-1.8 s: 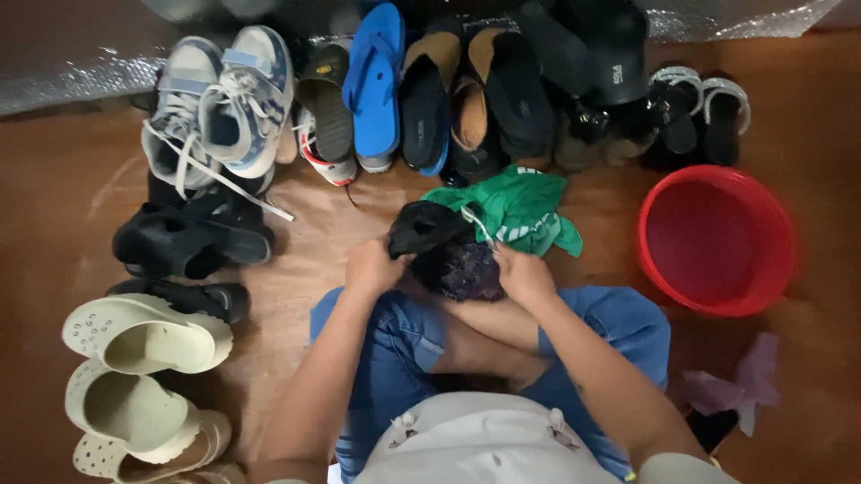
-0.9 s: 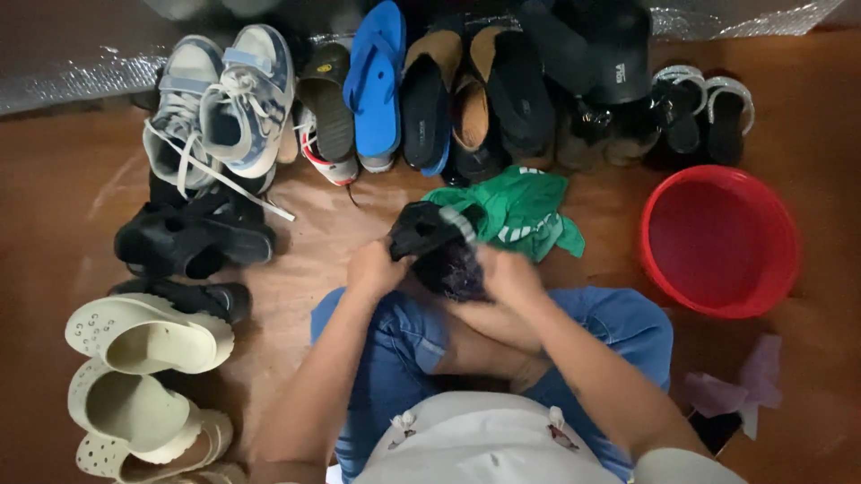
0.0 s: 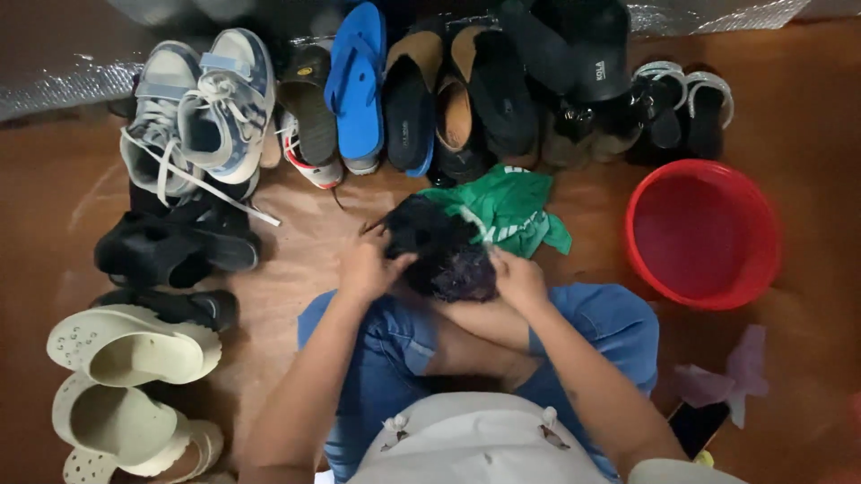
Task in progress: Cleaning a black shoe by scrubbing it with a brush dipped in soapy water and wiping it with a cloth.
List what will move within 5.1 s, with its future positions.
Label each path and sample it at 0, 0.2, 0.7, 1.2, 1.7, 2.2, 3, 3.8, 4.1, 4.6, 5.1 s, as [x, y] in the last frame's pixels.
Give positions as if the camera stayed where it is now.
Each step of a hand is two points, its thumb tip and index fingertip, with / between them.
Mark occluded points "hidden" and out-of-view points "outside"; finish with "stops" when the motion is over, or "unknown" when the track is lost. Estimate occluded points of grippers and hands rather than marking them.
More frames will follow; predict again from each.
black slide sandal: [424, 229] [418, 229] [404, 233] [403, 236] [396, 236] [392, 237] [397, 246] [410, 232] [418, 235] [419, 233] [419, 220]
white toothbrush: [479, 230] [486, 236] [455, 255] [463, 232] [453, 239] [458, 240] [448, 267] [466, 247] [470, 253] [467, 247] [458, 244]
left hand: [415, 258]/[393, 234] [408, 268]/[400, 242] [401, 258]/[376, 245] [406, 236]/[385, 244] [393, 226]/[375, 227] [393, 217]/[361, 225] [392, 230]/[384, 233] [389, 222]/[395, 227] [402, 222]/[397, 229] [404, 224]/[400, 232] [391, 206]/[389, 214]
right hand: [494, 260]/[494, 254] [497, 261]/[495, 253] [467, 275]/[470, 277] [480, 262]/[482, 258] [466, 259]/[472, 266] [476, 269]/[471, 275] [455, 277]/[464, 288] [481, 265]/[490, 277] [484, 267]/[496, 280] [475, 255]/[484, 269] [473, 258]/[482, 267]

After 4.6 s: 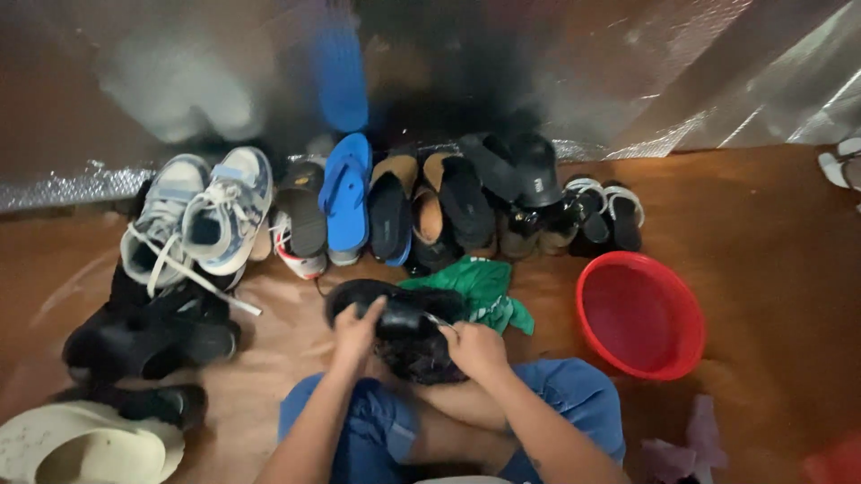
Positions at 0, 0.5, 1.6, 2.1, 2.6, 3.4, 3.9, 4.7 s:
black slide sandal: [394, 309] [395, 297] [385, 293] [369, 279] [395, 291] [376, 303] [383, 322] [384, 303]
white toothbrush: [439, 321] [432, 319] [432, 314] [446, 306] [436, 312] [474, 331] [498, 312] [498, 312]
left hand: [381, 301]/[376, 309] [369, 285]/[367, 292] [351, 281]/[350, 288] [344, 276]/[344, 283] [362, 278]/[362, 286] [358, 283]/[348, 293] [373, 292]/[341, 304] [364, 287]/[353, 298]
right hand: [446, 329]/[454, 342] [444, 331]/[452, 341] [450, 331]/[462, 342] [466, 326]/[480, 339] [449, 327]/[461, 344] [484, 325]/[497, 312] [534, 354]/[537, 346] [464, 322]/[475, 303]

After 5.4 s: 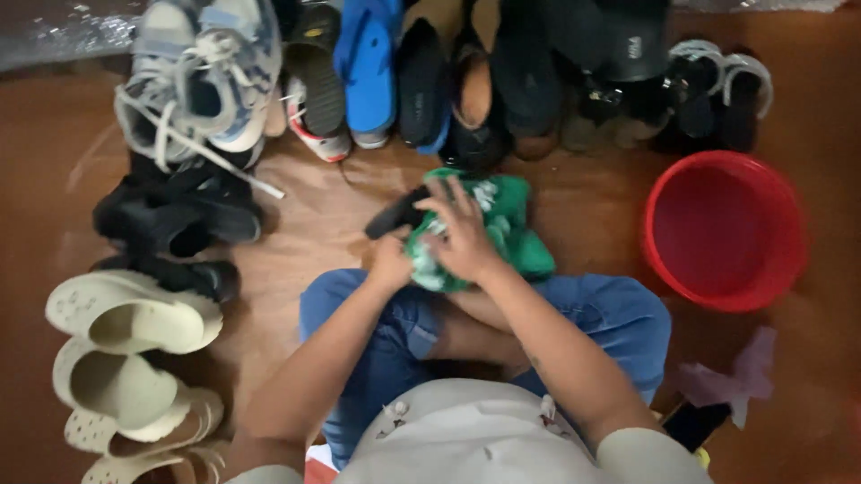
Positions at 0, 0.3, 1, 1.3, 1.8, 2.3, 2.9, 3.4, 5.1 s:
black slide sandal: [404, 215] [444, 220] [411, 203] [379, 236] [389, 231] [402, 216] [401, 209] [399, 211] [421, 218]
green cloth with white print: [487, 231] [490, 245] [506, 215] [457, 169] [458, 182] [481, 196] [481, 196] [481, 196] [501, 191]
left hand: [428, 241]/[422, 241] [442, 236]/[441, 241] [408, 212]/[409, 206] [426, 233]/[429, 220] [437, 229]/[428, 229] [417, 215]/[400, 218] [405, 206]/[400, 200] [405, 210]/[401, 201] [425, 242]/[418, 230]
right hand: [420, 234]/[425, 205] [465, 249]/[462, 199] [551, 189]/[552, 192] [408, 258]/[412, 231] [441, 227]/[449, 197] [688, 364]/[735, 387] [653, 399]/[687, 435] [663, 397]/[703, 432] [489, 245]/[514, 217]

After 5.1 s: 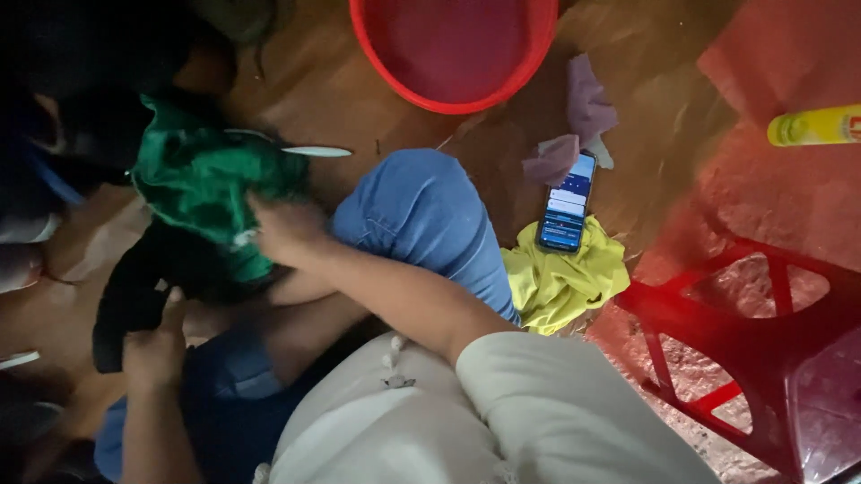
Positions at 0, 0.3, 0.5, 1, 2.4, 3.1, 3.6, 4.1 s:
black slide sandal: [148, 282] [119, 343] [135, 307] [143, 355] [123, 269] outside outside [51, 285]
green cloth with white print: [213, 177] [169, 191] [188, 185] [182, 238] [197, 183] [139, 132] [39, 119] [85, 133]
left hand: [175, 299]/[166, 290] [159, 314]/[156, 307] [176, 310]/[162, 299] [203, 316]/[204, 303] [69, 281]/[123, 274] outside/[13, 283] outside/[9, 262] [8, 298]/[32, 259]
right hand: [252, 236]/[244, 192] [134, 302]/[121, 296] [155, 282]/[137, 234] [143, 337]/[110, 316] [162, 180]/[160, 153] [124, 116]/[160, 120] [40, 208]/[34, 136] [81, 198]/[86, 167]

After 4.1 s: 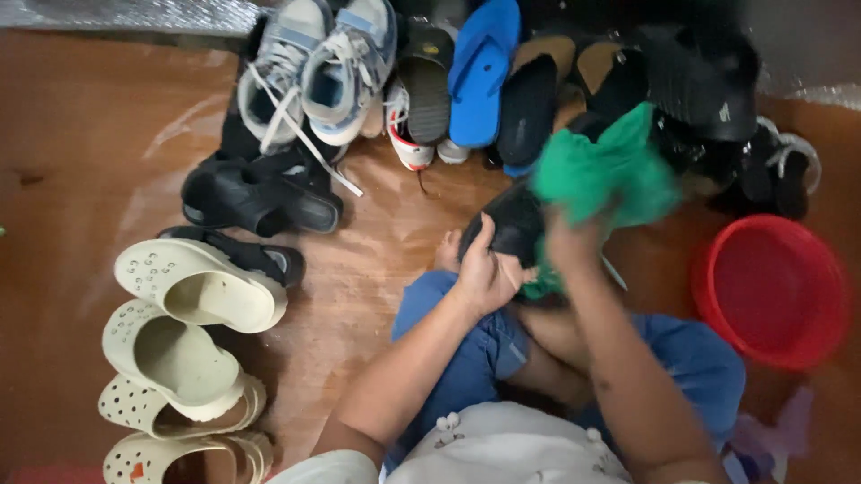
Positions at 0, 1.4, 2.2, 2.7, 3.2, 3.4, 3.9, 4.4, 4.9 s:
black slide sandal: [509, 226] [492, 203] [491, 217] [538, 181] [529, 194] [520, 191] [477, 231] [489, 237] [499, 247]
green cloth with white print: [599, 181] [557, 220] [547, 199] [605, 199] [580, 235] [571, 234] [551, 207] [548, 196] [539, 236]
left hand: [482, 207]/[523, 208] [455, 205]/[474, 214] [458, 200]/[490, 216] [453, 207]/[493, 211] [450, 209]/[488, 214] [449, 206]/[486, 209] [510, 266]/[499, 253] [525, 268]/[519, 243] [539, 290]/[525, 265]
right hand: [559, 203]/[563, 186] [540, 247]/[550, 217] [514, 245]/[528, 220] [599, 178]/[573, 175] [577, 198]/[555, 208] [541, 227]/[528, 245] [513, 251]/[521, 232] [533, 231]/[538, 207] [533, 250]/[532, 245]

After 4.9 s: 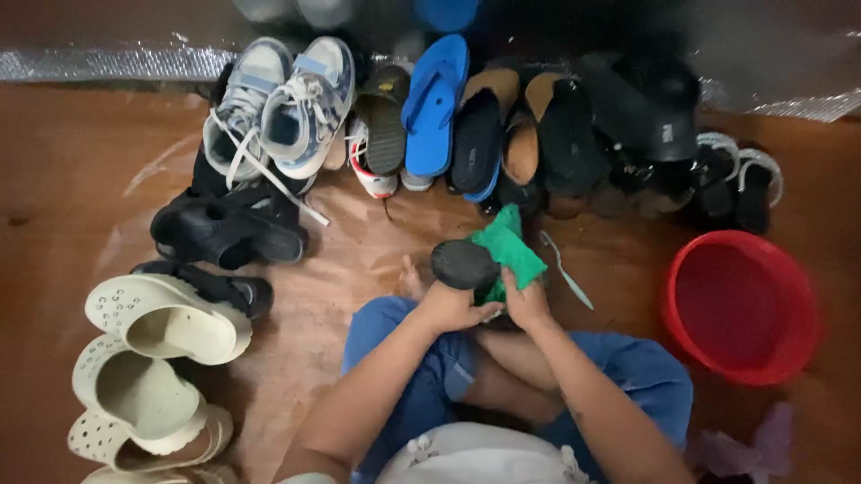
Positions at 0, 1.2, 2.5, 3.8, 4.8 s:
black slide sandal: [465, 263] [515, 258] [510, 276] [253, 292] [239, 251]
green cloth with white print: [509, 251] [597, 231] [557, 260] [521, 264] [516, 263]
black cross-strap sandal: [213, 230] [213, 230] [213, 230] [210, 209] [187, 161]
left hand: [505, 305]/[492, 281] [462, 301]/[479, 278] [507, 259]/[488, 255] [217, 230]/[204, 230] [184, 184]/[173, 183]
right hand: [503, 266]/[504, 261] [588, 242]/[583, 247] [523, 261]/[525, 273] [576, 270]/[567, 268] [569, 266]/[560, 269]

